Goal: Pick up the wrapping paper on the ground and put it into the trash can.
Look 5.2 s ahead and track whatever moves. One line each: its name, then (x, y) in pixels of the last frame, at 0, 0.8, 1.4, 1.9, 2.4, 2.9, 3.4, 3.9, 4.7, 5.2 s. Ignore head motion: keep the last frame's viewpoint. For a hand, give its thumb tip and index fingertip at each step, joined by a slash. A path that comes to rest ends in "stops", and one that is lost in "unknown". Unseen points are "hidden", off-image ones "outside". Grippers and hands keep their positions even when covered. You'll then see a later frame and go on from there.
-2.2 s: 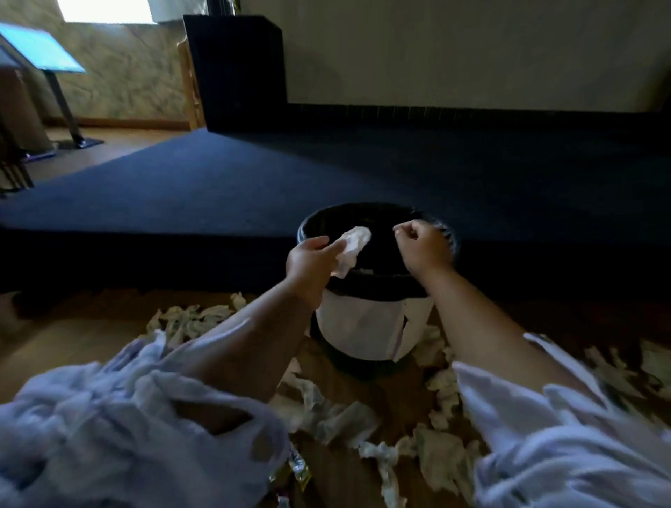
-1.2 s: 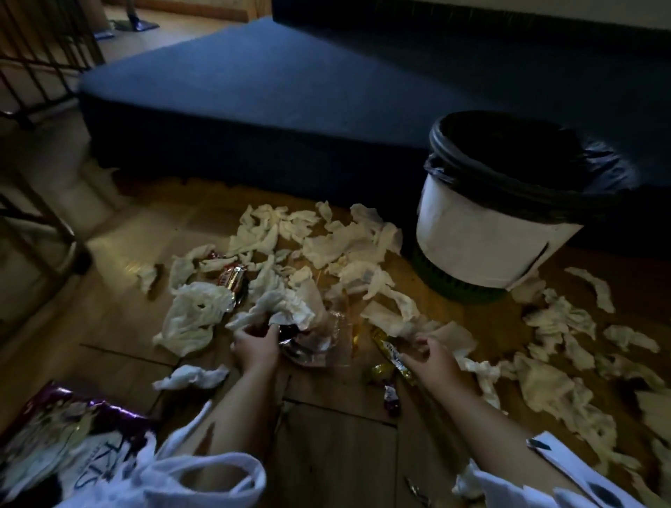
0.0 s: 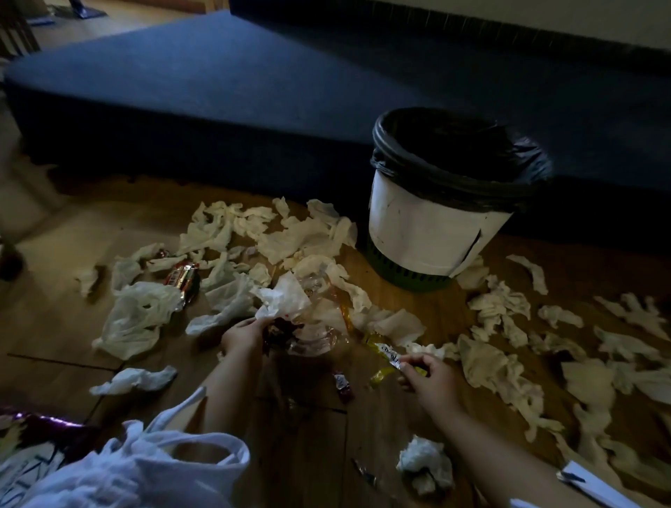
clear plastic wrapper bunched with tissue: (301, 320) (336, 224) (401, 122) hidden hidden hidden hidden hidden hidden hidden
yellow candy wrapper: (388, 355) (484, 137) hidden hidden hidden hidden hidden hidden hidden hidden
purple KIS mint bag: (31, 457) (31, 457) (31, 457) (31, 457) (31, 457) (31, 457) outside outside (178, 440) (240, 414)
oblong crumpled white tissue: (133, 380) (133, 380) (133, 380) (133, 380) (133, 380) (133, 380) (133, 380) (133, 380) (338, 362) (342, 413)
small purple candy wrapper: (343, 385) (343, 385) (343, 385) (343, 385) (343, 385) (343, 385) (343, 385) (343, 385) (343, 385) (404, 307)
left hand: (271, 318)/(264, 318) (314, 207)/(310, 216) (404, 106)/(403, 109) unknown
right hand: (402, 365)/(398, 360) (495, 159)/(494, 155) (503, 193)/(509, 175) (504, 190)/(496, 194) (480, 186)/(494, 165) (229, 312)/(229, 301) (195, 384)/(200, 365) (150, 362)/(136, 348) (344, 362)/(334, 350) (342, 405)/(339, 403)

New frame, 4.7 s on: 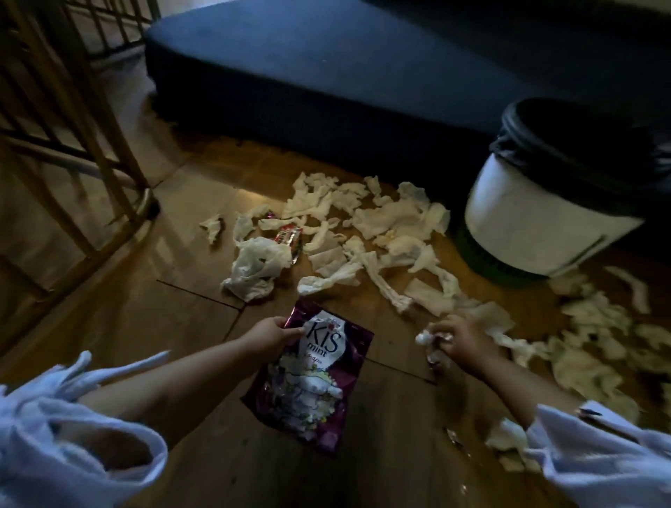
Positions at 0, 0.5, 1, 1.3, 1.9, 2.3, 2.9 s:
purple KIS mint bag: (311, 374) (376, 365) (504, 239) (614, 145) hidden hidden hidden
oblong crumpled white tissue: (430, 338) (445, 386) outside outside hidden hidden hidden
small purple candy wrapper: (434, 362) (514, 299) (619, 215) hidden hidden hidden hidden
balled-up white tissue: (510, 440) (510, 440) (510, 440) (510, 440) (510, 440) (510, 440) (516, 462)
red and teal packet: hidden hidden (601, 465) (601, 465) (601, 465) (601, 465) outside
left hand: (306, 329)/(305, 331) (349, 324)/(350, 331) (428, 220)/(435, 226) (494, 167)/(508, 168) unknown
right hand: (438, 339)/(427, 327) (434, 377)/(429, 375) (633, 198)/(645, 197) outside/(670, 120) unknown

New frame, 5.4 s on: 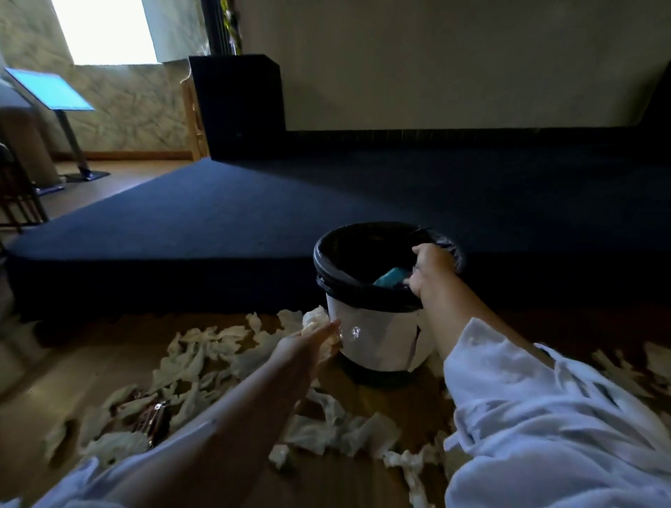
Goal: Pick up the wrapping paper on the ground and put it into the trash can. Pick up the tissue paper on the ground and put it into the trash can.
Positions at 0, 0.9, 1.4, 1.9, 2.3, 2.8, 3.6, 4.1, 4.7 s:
large crumpled tissue wad: (113, 448) (113, 448) (113, 448) (113, 448) (113, 448) (113, 448) (119, 479) (176, 452) (217, 391)
bunch of long tissue strips: (198, 437) (198, 437) (198, 437) (198, 437) (198, 437) (198, 437) (192, 436) (233, 407) (276, 379)
right hand: (410, 250)/(403, 246) (415, 303)/(413, 277) (291, 405)/(292, 375) (205, 391)/(214, 376) (201, 391)/(200, 377) (205, 404)/(206, 386) (193, 483)/(187, 478) (238, 396)/(236, 378) (286, 355)/(278, 348)

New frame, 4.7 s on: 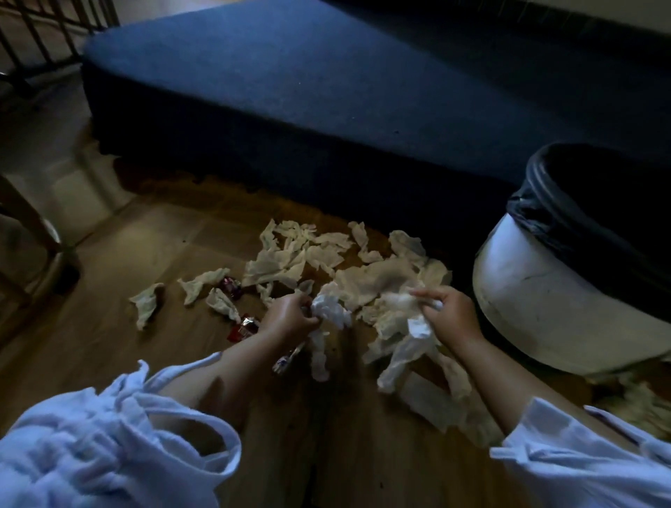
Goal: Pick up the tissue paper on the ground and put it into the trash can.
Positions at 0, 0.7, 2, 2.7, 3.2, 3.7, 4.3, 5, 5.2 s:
large crumpled tissue wad: (328, 316) (336, 324) outside (655, 238) hidden hidden hidden hidden hidden
bunch of long tissue strips: (407, 330) (407, 352) outside outside hidden hidden hidden hidden hidden
folded white tissue scrap: hidden hidden (401, 370) (401, 370) (401, 370) (401, 370) (387, 373) (244, 387) (280, 335)
thin wrinkled tissue sheet: (446, 406) (446, 406) (446, 406) (446, 406) (446, 406) (446, 406) (439, 388) (365, 368) (399, 327)
left hand: (319, 316)/(317, 306) (332, 324)/(332, 310) outside outside/(655, 175) (602, 243)/(604, 235) (438, 424)/(442, 363) (378, 389)/(380, 367) (227, 400)/(231, 392) (267, 358)/(267, 345)
right hand: (421, 302)/(410, 289) (407, 340)/(407, 332) outside outside outside (473, 404)/(485, 382) (442, 382)/(437, 364) (368, 358)/(360, 350) (394, 312)/(399, 323)

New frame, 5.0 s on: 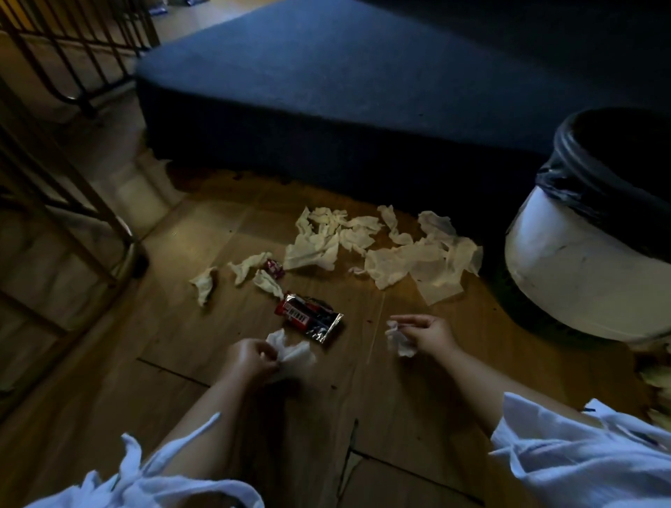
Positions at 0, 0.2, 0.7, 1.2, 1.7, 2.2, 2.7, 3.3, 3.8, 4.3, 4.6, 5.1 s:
folded white tissue scrap: (290, 354) (320, 308) (353, 293) (384, 281) (533, 172) (668, 171) hidden hidden hidden hidden hidden hidden
thin wrinkled tissue sheet: (399, 339) (432, 302) (428, 286) (440, 276) (597, 137) (664, 196) hidden hidden hidden hidden hidden hidden
twisted white tissue: (617, 461) (617, 461) (617, 461) (617, 461) (617, 461) (617, 461) (617, 461) (610, 454) (628, 448) (588, 443) (607, 360) outside
crumpled cream tissue: outside outside outside outside outside outside outside outside outside (622, 405) outside outside
left hand: (277, 362)/(280, 356) (310, 326)/(310, 315) (350, 304)/(345, 293) (385, 296)/(377, 285) (559, 185)/(531, 177) outside outside (589, 466)/(583, 438) (593, 446)/(613, 398) (559, 428)/(561, 415) (577, 368)/(581, 350) outside/(667, 180)
right hand: (402, 327)/(394, 321) (425, 285)/(430, 295) (420, 295)/(420, 285) (456, 276)/(455, 270) outside outside outside outside/(658, 451) outside (645, 411)/(645, 400) outside outside

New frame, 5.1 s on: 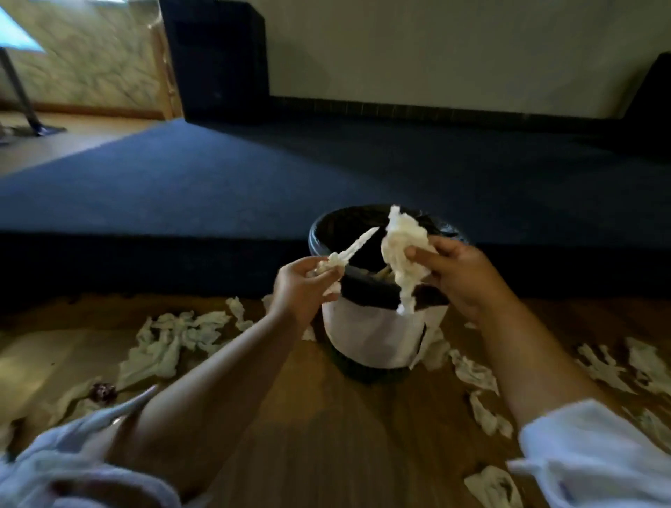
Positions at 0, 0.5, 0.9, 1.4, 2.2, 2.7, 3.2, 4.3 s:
crumpled cream tissue: (405, 255) (396, 268) hidden hidden hidden hidden hidden hidden
red and silver foil wrapper: (143, 437) (143, 437) (143, 437) (143, 437) (143, 437) (147, 438) (182, 373) (261, 236)
small purple wrapper with tissue scrap: (102, 393) (102, 393) (102, 393) (102, 393) (102, 393) (102, 393) (110, 392) (179, 260)
left hand: (343, 267)/(336, 261) (368, 230)/(358, 231) (226, 292)/(232, 288) (83, 393)/(87, 392) (90, 380)/(85, 378) (62, 391)/(29, 387) (125, 402)/(105, 376) (196, 270)/(197, 272)
right hand: (404, 253)/(401, 244) (392, 247)/(390, 241) (274, 257)/(268, 253) (117, 361)/(113, 360) (139, 376)/(145, 370) (155, 436)/(167, 416) (193, 372)/(194, 363) (271, 235)/(279, 230)

